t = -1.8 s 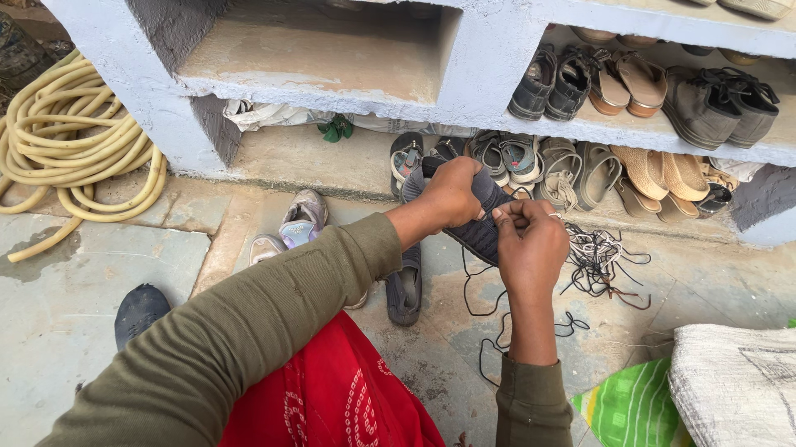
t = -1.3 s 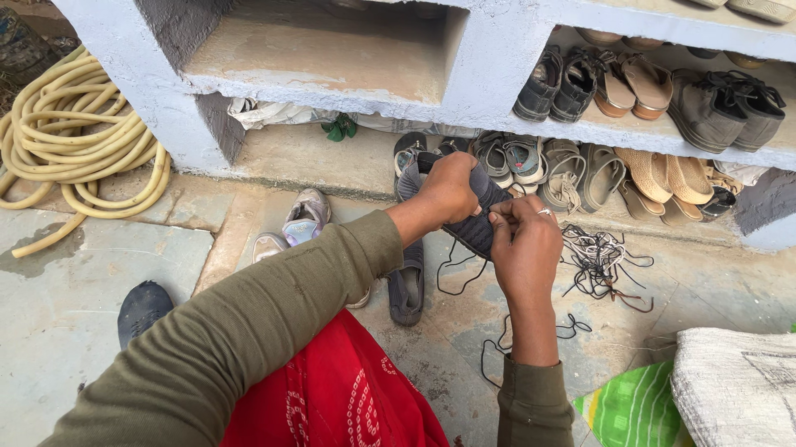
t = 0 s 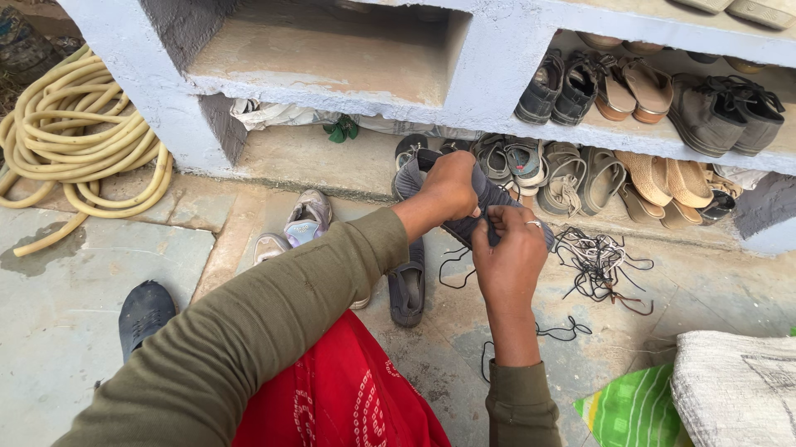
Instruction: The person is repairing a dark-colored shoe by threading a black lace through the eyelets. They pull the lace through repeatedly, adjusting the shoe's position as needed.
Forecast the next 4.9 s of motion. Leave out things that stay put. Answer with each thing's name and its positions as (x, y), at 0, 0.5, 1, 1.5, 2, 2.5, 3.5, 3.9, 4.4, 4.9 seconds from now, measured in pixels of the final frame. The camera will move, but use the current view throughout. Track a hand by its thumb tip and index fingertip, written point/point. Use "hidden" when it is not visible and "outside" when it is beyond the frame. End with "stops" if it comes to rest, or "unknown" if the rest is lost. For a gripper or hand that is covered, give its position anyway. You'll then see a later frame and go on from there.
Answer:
dark gray knit sneaker: (480, 201) (480, 202) (490, 215) (426, 145) (482, 189) (461, 163) (459, 178) (460, 211) (447, 235) (401, 202)
black shoelace: (454, 261) (465, 272) (477, 253) (438, 216) (482, 206) (431, 240) (482, 231) (513, 248) (522, 229) (468, 252)
left hand: (477, 213)/(468, 176) (477, 213)/(460, 186) (488, 206)/(470, 187) (413, 144)/(397, 117) (469, 191)/(461, 171) (441, 155)/(447, 141) (446, 154)/(437, 140) (455, 178)/(459, 178) (451, 194)/(445, 183) (407, 164)/(409, 160)
right hand: (484, 220)/(492, 212) (482, 218)/(483, 209) (493, 216)/(492, 212) (445, 274)/(447, 277) (468, 221)/(492, 214) (424, 267)/(434, 275) (493, 215)/(492, 198) (559, 194)/(554, 182) (612, 217)/(605, 208) (534, 288)/(528, 278)

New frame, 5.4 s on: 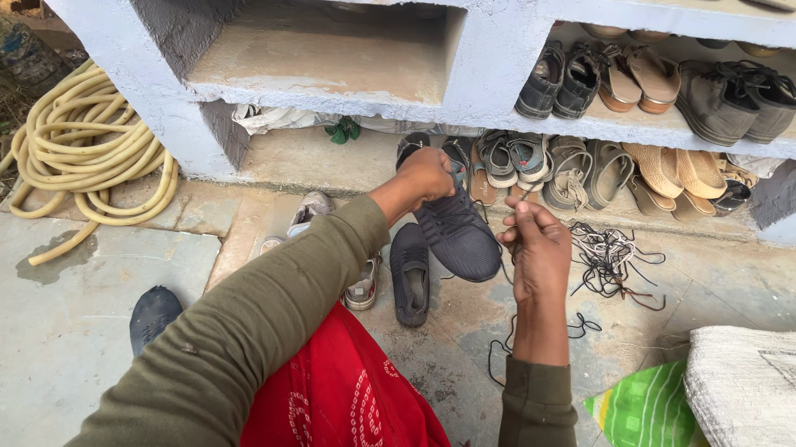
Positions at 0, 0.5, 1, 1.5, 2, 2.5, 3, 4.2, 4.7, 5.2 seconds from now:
dark gray knit sneaker: (453, 223) (481, 225) (479, 223) (478, 228) (475, 232) (479, 227) (488, 223) (499, 229) (481, 223) (484, 229)
black shoelace: (493, 231) (513, 204) (515, 211) (513, 220) (505, 220) (521, 214) (524, 211) (511, 219) (502, 213) (506, 212)
left hand: (452, 193)/(448, 180) (482, 191)/(478, 186) (493, 189)/(483, 188) (497, 197)/(486, 190) (498, 206)/(494, 197) (501, 195)/(488, 193) (498, 193)/(495, 183) (513, 202)/(503, 202) (490, 193)/(485, 192) (500, 198)/(494, 197)
right hand: (521, 205)/(511, 200) (488, 210)/(493, 219) (494, 216)/(501, 208) (494, 222)/(500, 224) (492, 225)/(496, 229) (500, 215)/(502, 222) (504, 215)/(505, 223) (509, 218)/(509, 229) (495, 217)/(499, 216) (504, 217)/(509, 220)

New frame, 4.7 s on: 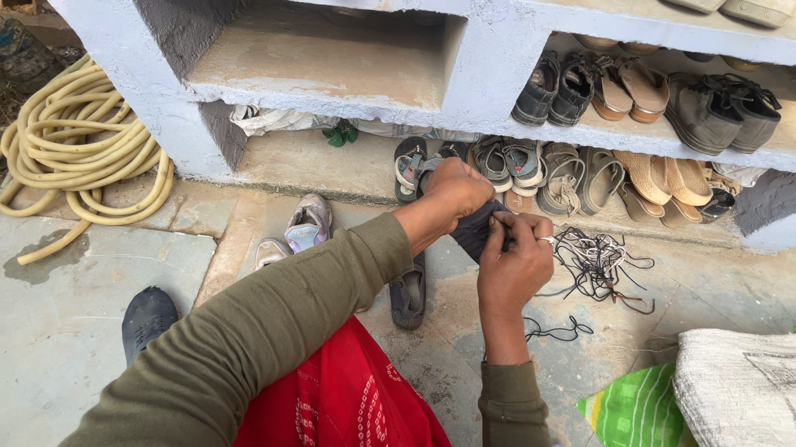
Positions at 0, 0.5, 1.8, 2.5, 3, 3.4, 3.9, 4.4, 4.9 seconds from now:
dark gray knit sneaker: (480, 225) (484, 231) (462, 255) (471, 237) (450, 210) (467, 238) (446, 245) (443, 252) (459, 263)
black shoelace: (502, 215) (507, 214) (481, 223) (513, 212) (487, 219) (493, 220) (514, 224) (478, 242) (497, 239)
left hand: (489, 196)/(484, 195) (499, 200)/(493, 200) (479, 213)/(481, 199) (476, 186)/(482, 192) (452, 166)/(455, 176) (471, 207)/(480, 197) (464, 216)/(474, 202) (462, 224)/(474, 212) (474, 229)/(486, 228)
right hand: (495, 219)/(499, 217) (504, 219)/(509, 222) (482, 229)/(488, 230) (545, 222)/(536, 225) (495, 251)/(504, 250) (514, 220)/(518, 211) (573, 231)/(577, 242) (490, 231)/(495, 233) (522, 248)/(528, 259)

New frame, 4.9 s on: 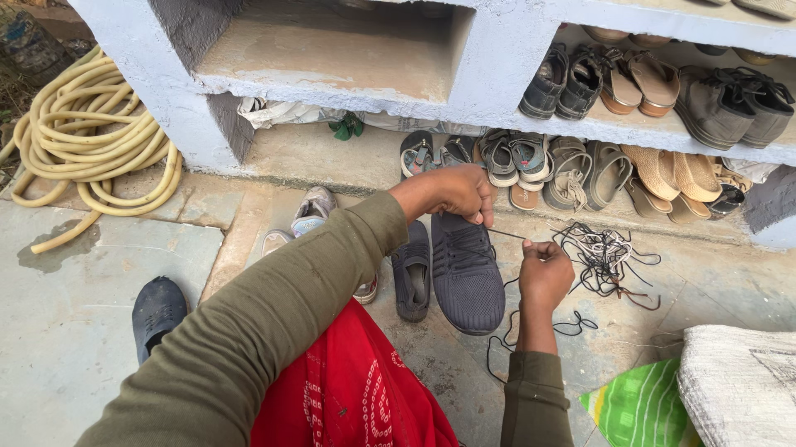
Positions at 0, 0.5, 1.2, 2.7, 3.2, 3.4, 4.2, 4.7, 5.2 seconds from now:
dark gray knit sneaker: (464, 256) (466, 254) (487, 231) (474, 195) (480, 209) (479, 210) (473, 218) (470, 225) (472, 226)
black shoelace: (502, 233) (490, 236) (520, 218) (496, 203) (489, 218) (481, 223) (480, 229) stops
left hand: (479, 222)/(491, 222) (476, 235)/(492, 224) (473, 239)/(514, 188) (465, 207)/(481, 142) (471, 217)/(490, 159) (473, 216)/(491, 161) (466, 224)/(480, 177) (468, 228)/(474, 192) (471, 226)/(486, 176)
right hand: (527, 243)/(533, 253) (529, 228)/(540, 231) (559, 210)/(559, 202) (522, 198)/(526, 196) (497, 215)/(507, 210) (491, 220)/(501, 223) (489, 227)/(493, 223) (490, 230)/(491, 227) (493, 226)/(492, 220)

